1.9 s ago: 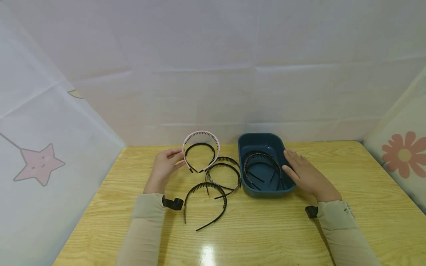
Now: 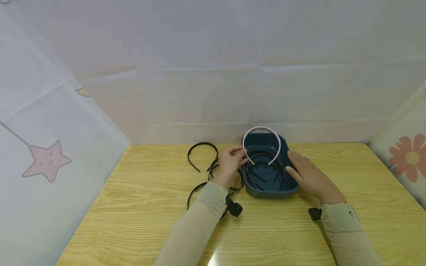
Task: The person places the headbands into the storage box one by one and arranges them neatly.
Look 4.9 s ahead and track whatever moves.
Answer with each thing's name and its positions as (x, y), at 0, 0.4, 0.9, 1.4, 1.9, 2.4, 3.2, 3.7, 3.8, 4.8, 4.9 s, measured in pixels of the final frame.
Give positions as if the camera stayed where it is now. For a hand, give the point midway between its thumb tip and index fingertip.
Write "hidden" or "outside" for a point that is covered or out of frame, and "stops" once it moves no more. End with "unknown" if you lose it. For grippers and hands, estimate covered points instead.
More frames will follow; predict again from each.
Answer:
pink toothed headband: (261, 144) (264, 147) (264, 149) (263, 154) stops
left hand: (240, 148) (244, 148) (246, 149) (245, 149) (234, 148) (205, 150) (183, 158) (184, 161) (183, 162) (178, 158) (178, 158)

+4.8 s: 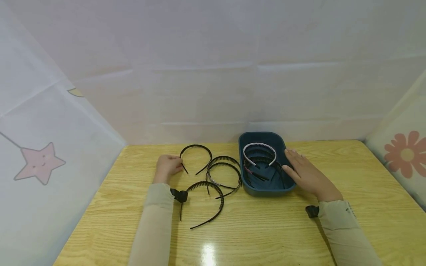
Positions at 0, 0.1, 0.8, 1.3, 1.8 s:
plain black headband: (196, 159) (196, 158) (194, 154) (198, 147) hidden

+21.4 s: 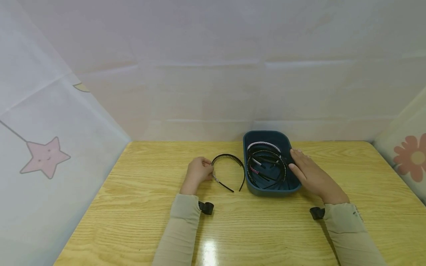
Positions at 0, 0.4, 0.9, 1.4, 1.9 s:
black toothed headband with ornament: (228, 171) (227, 172) (226, 171) (225, 165) (229, 160)
left hand: (207, 166) (207, 163) (206, 161) (203, 156) (206, 151)

